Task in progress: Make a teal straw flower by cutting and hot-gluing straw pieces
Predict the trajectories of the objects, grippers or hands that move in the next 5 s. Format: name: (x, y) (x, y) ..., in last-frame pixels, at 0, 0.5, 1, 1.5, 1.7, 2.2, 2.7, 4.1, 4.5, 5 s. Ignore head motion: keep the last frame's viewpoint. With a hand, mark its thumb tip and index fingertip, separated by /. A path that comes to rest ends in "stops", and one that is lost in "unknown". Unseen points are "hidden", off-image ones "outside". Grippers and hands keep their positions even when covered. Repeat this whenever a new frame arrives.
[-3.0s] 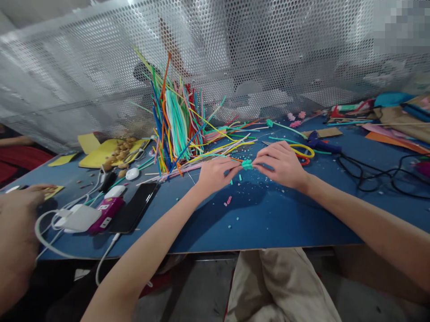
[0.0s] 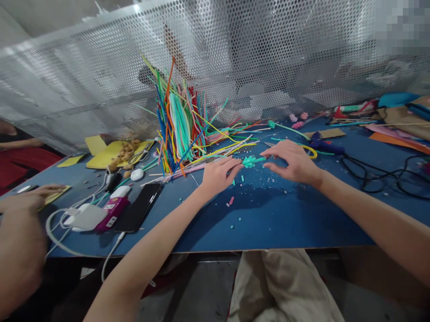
teal pipe-cleaner flower: (250, 162) (250, 162) (250, 163) (238, 154) (239, 155) (244, 159) (247, 161) (250, 164) stops
left hand: (240, 167)/(241, 164) (241, 167)/(241, 164) (241, 167)/(242, 164) (231, 160)/(232, 160) (234, 162)/(234, 161) (237, 162)/(237, 164) (240, 165)/(239, 165) (242, 168)/(242, 166) (242, 167)/(242, 166) (243, 168)/(245, 163)
right hand: (266, 166)/(262, 155) (263, 162)/(260, 160) (263, 162)/(262, 164) (264, 161)/(261, 165) (263, 164)/(258, 165) (257, 169)/(256, 162) (260, 160)/(261, 167) (259, 166)/(258, 165) stops

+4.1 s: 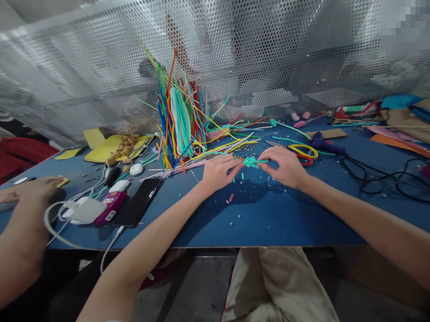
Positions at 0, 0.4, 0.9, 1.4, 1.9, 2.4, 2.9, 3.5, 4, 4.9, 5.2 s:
teal pipe-cleaner flower: (250, 162) (250, 161) (252, 162) (250, 161) (250, 162) (248, 161) (243, 156) (244, 156) (242, 161) (243, 169) (244, 170)
scissors with red and yellow handles: (296, 152) (296, 152) (296, 152) (296, 152) (296, 152) (296, 152) (289, 150) (291, 135) (279, 153) (276, 164) (276, 164)
left hand: (243, 166)/(243, 164) (242, 165)/(242, 164) (244, 166)/(245, 162) (242, 164)/(243, 163) (243, 167)/(244, 162) (239, 163)/(240, 161) (236, 159)/(236, 157) (234, 161)/(236, 159) (233, 162)/(233, 163) (234, 166)/(242, 166) (234, 167)/(241, 168)
right hand: (260, 165)/(258, 163) (260, 164)/(257, 163) (261, 163)/(260, 165) (261, 164)/(260, 163) (260, 162)/(262, 164) (272, 153)/(263, 154) (292, 156)/(291, 145) (281, 145)/(291, 135) (270, 166)/(280, 152) (267, 181)/(277, 162) (267, 180)/(276, 163)

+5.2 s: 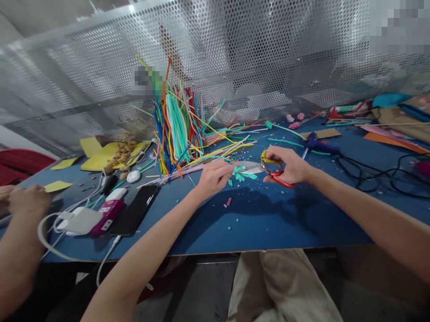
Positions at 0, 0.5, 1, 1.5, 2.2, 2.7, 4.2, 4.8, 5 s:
teal pipe-cleaner flower: (240, 174) (241, 174) (243, 178) (243, 178) (241, 170) (245, 165) (248, 167) (248, 166) (245, 165)
scissors with red and yellow handles: (267, 168) (268, 169) (269, 170) (268, 170) (270, 157) (274, 156) (279, 158) stops
left hand: (230, 171)/(237, 171) (231, 173)/(235, 176) (230, 173)/(234, 175) (231, 173)/(236, 172) (231, 170)/(236, 169) (233, 167)/(239, 162) (240, 172)/(244, 165) (239, 170)/(241, 165) (237, 169)/(238, 165)
right hand: (264, 183)/(272, 165) (264, 183)/(268, 163) (266, 180)/(273, 166) (272, 175)/(276, 167) (266, 164)/(278, 159) (276, 156)/(281, 153) (257, 169)/(255, 169) (258, 169)/(259, 164) (260, 167)/(260, 161)

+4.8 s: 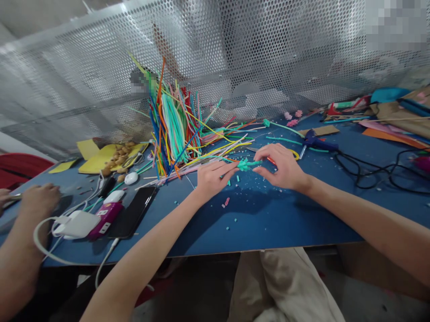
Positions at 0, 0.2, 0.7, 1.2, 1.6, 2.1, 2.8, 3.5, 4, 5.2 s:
left hand: (236, 170)/(238, 165) (234, 169)/(235, 165) (237, 170)/(235, 162) (237, 167)/(236, 162) (237, 169)/(238, 165) (237, 172)/(237, 165) (244, 179)/(243, 165) (246, 180)/(244, 163) (243, 178)/(242, 166) (235, 171)/(236, 164)
right hand: (255, 169)/(255, 163) (257, 166)/(257, 161) (256, 163)/(255, 162) (258, 159)/(259, 163) (255, 161)/(263, 171) (254, 166)/(257, 170) (250, 168)/(256, 174) (251, 164)/(260, 177) (250, 168)/(254, 174) (254, 160)/(258, 173)

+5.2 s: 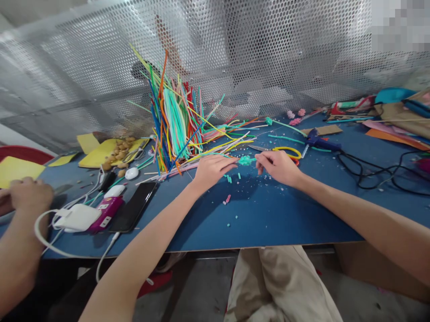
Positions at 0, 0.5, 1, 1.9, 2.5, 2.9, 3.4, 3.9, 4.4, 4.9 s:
teal pipe-cleaner flower: (245, 161) (241, 163) (242, 163) (254, 151) (270, 137) (271, 140) (267, 142) (267, 139) (266, 141) (264, 143)
left hand: (237, 169)/(238, 161) (233, 166)/(234, 162) (234, 166)/(235, 163) (226, 160)/(227, 158) (209, 151)/(210, 151) (201, 149)/(202, 149) (197, 148)/(196, 149) (197, 147)/(196, 148) (195, 147)/(194, 146) (198, 149)/(198, 150)
right hand: (256, 158)/(260, 171) (253, 164)/(256, 176) (256, 165)/(256, 172) (269, 150)/(266, 153) (286, 136)/(282, 137) (284, 139)/(283, 138) (280, 144)/(281, 144) (280, 141)/(279, 142) (280, 141)/(280, 149) (277, 144)/(277, 143)

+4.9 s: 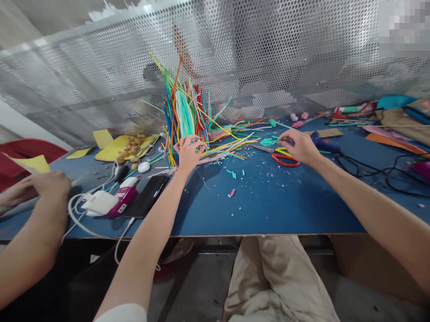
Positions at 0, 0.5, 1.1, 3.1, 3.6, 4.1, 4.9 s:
teal pipe-cleaner flower: (267, 142) (267, 141) (267, 142) (238, 160) (236, 163) (235, 158) (239, 164)
dark blue hot glue gun: (325, 145) (325, 145) (325, 145) (329, 111) (314, 123) (294, 128) hidden
long teal pipe cleaner: (286, 126) (286, 126) (286, 126) (305, 85) (284, 111) (261, 108) (255, 161)
left hand: (206, 146)/(206, 147) (205, 146)/(205, 146) (207, 147)/(206, 147) (233, 164)/(232, 163) (235, 167)/(230, 165) (228, 157)/(233, 154) (235, 159)/(237, 154)
right hand: (279, 143)/(279, 143) (279, 142)/(278, 144) (277, 141)/(278, 143) (320, 120)/(324, 121) (306, 130)/(313, 133) (290, 139)/(296, 139) unknown

